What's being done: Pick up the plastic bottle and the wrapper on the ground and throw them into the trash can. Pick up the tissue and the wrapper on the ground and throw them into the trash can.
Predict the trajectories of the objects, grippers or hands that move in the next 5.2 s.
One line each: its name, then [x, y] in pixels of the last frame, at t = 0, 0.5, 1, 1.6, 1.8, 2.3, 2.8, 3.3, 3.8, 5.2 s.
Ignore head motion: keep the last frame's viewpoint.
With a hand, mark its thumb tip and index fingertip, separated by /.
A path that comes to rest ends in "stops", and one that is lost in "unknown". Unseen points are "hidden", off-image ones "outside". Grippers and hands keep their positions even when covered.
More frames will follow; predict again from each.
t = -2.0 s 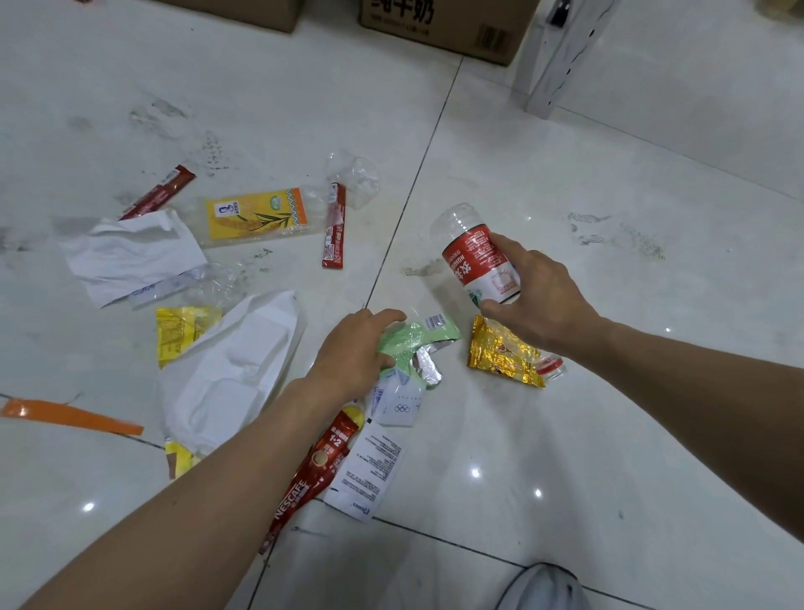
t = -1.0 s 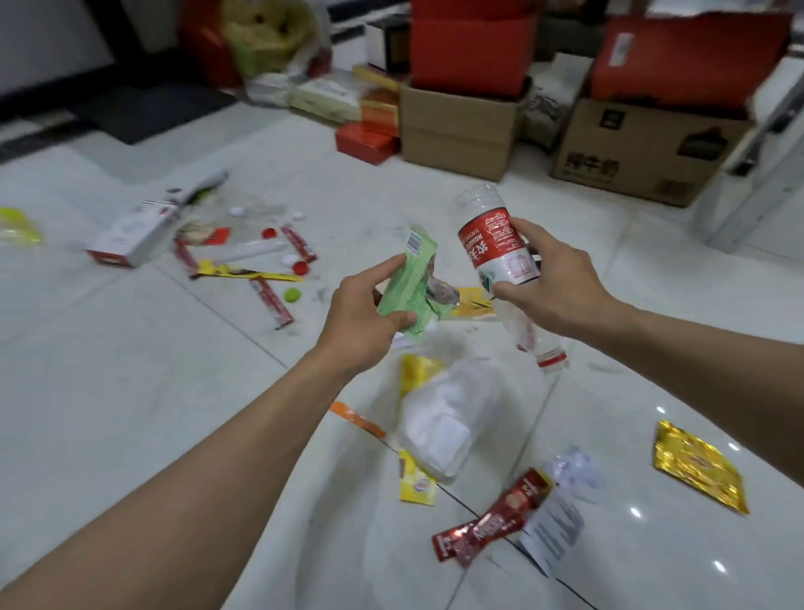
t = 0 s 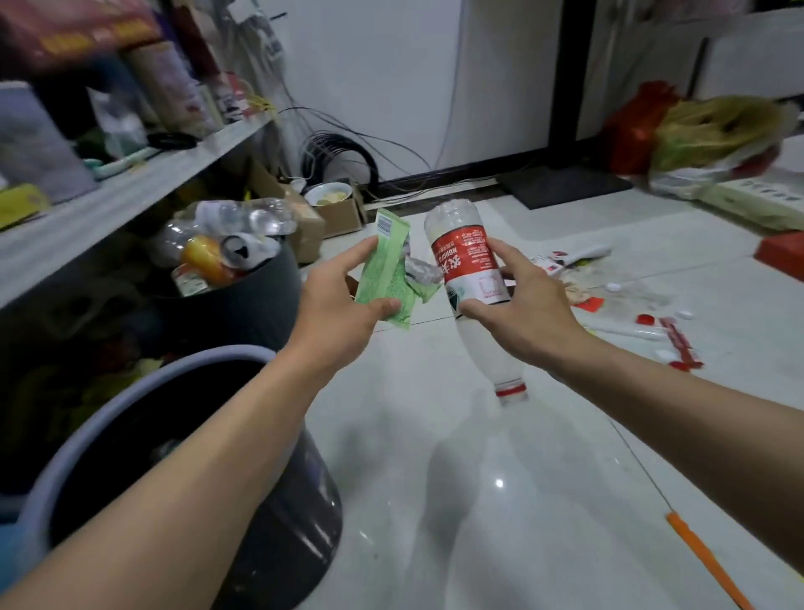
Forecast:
clear plastic bottle with red label: [476, 289] [305, 310] [228, 341] [169, 472] stops
green wrapper: [389, 268] [180, 375] [196, 500] [196, 500] [196, 500] hidden hidden hidden hidden hidden
left hand: [400, 301]/[374, 232] [220, 393]/[188, 324] [161, 460]/[142, 403] [124, 449]/[111, 408] [137, 440]/[125, 401] [318, 382]/[309, 347] [564, 401]/[541, 360] outside outside outside
right hand: [459, 301]/[485, 234] [283, 301]/[317, 246] [200, 340]/[235, 285] [173, 385]/[231, 323] [205, 381]/[244, 324] [362, 376]/[369, 332] [598, 423]/[612, 354] outside outside outside

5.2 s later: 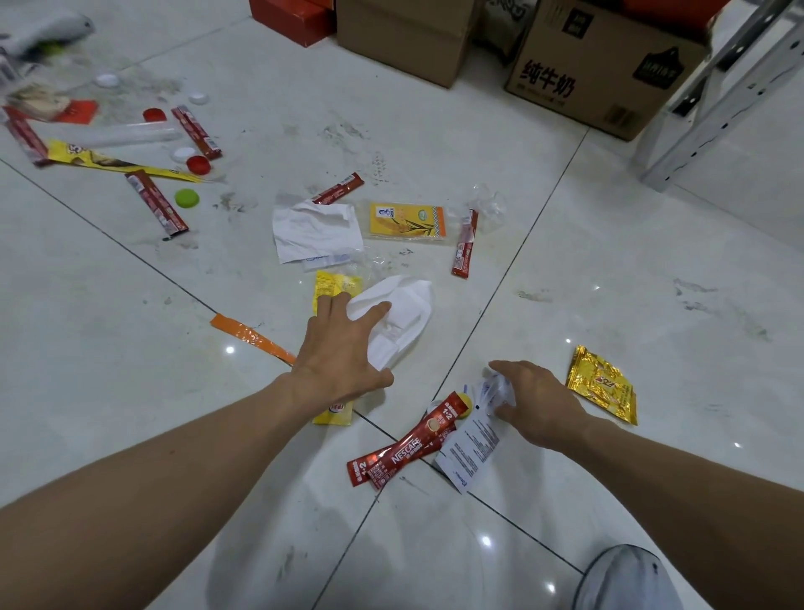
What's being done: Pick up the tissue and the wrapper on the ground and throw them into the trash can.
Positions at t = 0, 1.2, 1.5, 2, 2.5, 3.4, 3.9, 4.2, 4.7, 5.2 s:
large crumpled white tissue: [392, 321] [373, 295] [316, 252] [7, 157] hidden hidden hidden hidden hidden hidden
small white wrapper with blue print: [494, 390] [473, 322] [420, 262] [178, 150] outside hidden hidden hidden hidden hidden
left hand: [391, 371]/[384, 298] [376, 350]/[368, 269] [336, 310]/[307, 219] [113, 249]/[3, 139] outside unknown
right hand: [493, 400]/[490, 357] [487, 333]/[496, 314] [428, 278]/[444, 259] [214, 174]/[240, 159] outside unknown

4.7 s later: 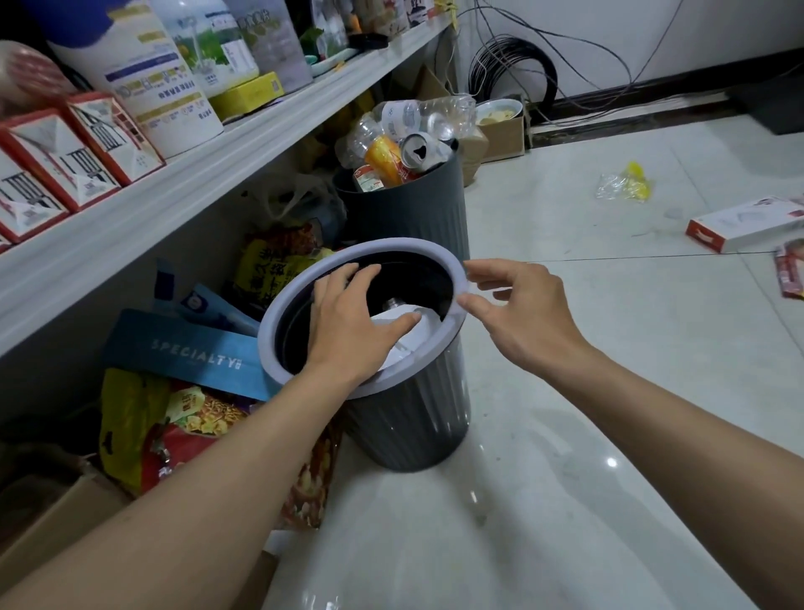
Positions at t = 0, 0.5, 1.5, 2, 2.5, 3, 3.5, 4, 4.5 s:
left hand: [413, 307]/[375, 260] [612, 300]/[587, 242] outside outside outside outside outside outside outside
right hand: [459, 291]/[464, 258] [659, 319]/[673, 260] outside outside outside outside outside outside outside

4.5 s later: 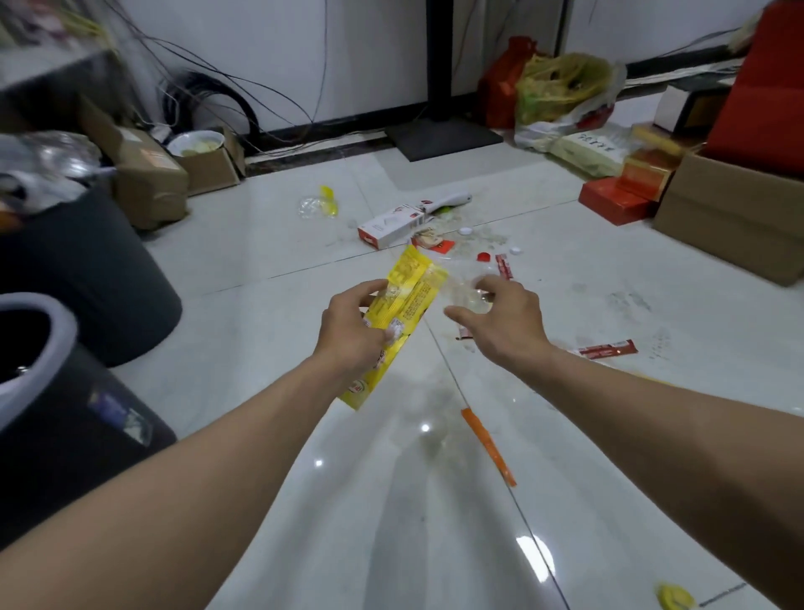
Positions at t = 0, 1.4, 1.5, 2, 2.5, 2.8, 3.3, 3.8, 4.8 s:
long yellow wrapper: [396, 321] outside outside outside outside outside outside outside hidden
small clear plastic cup: [466, 289] outside outside outside outside hidden hidden hidden hidden
left hand: [397, 331]/[388, 278] outside outside outside outside outside [43, 350]/[37, 307] [315, 314]/[297, 272] [608, 330]/[597, 292]
right hand: [445, 303]/[470, 281] outside outside outside outside outside [91, 344]/[113, 286] [377, 323]/[388, 276] [652, 363]/[668, 326]

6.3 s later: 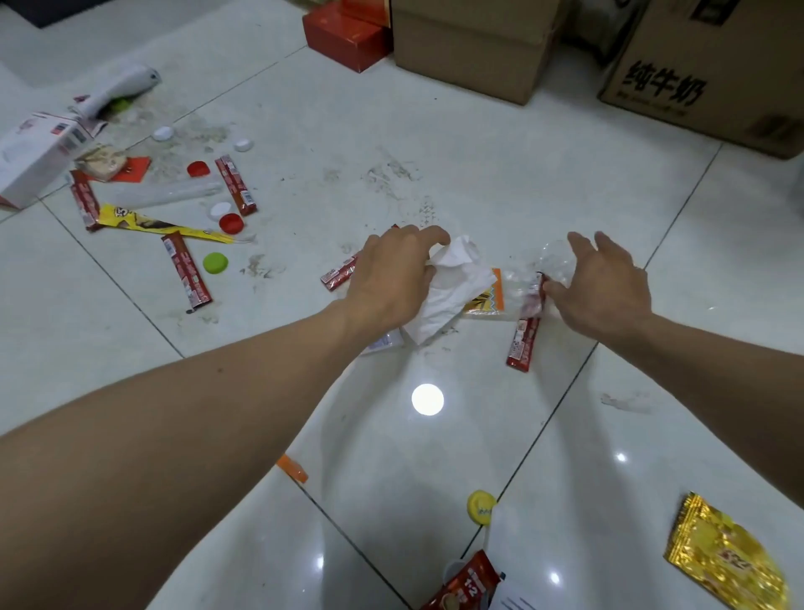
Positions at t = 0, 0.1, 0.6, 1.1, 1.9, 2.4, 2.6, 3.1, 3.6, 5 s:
flat wrinkled white tissue: [446, 287] [456, 293] [453, 299] [447, 309] [329, 283] outside outside hidden hidden hidden
small clear plastic cup: [557, 263] [557, 263] [557, 263] [546, 288] [411, 247] [102, 268] outside hidden hidden hidden
left hand: [429, 259]/[444, 233] [434, 264]/[450, 235] [432, 275]/[446, 243] [426, 285]/[439, 253] [297, 259]/[306, 214] outside outside unknown
right hand: [549, 277]/[576, 234] [558, 288]/[579, 254] [537, 284]/[557, 241] [548, 306]/[559, 285] [388, 262]/[401, 246] [77, 295]/[110, 265] outside unknown

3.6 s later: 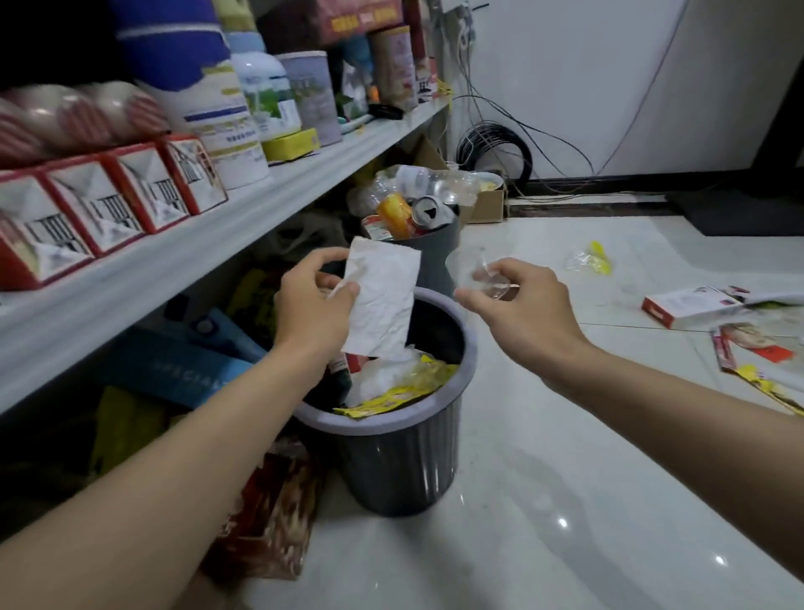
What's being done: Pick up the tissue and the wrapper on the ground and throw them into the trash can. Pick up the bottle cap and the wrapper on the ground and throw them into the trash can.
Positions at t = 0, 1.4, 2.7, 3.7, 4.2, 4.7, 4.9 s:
flat wrinkled white tissue: [379, 298] [406, 368] stops
left hand: [354, 276]/[354, 250] [407, 336]/[404, 311] outside outside outside outside outside
right hand: [456, 285]/[470, 275] [460, 323]/[463, 296] outside outside outside outside outside

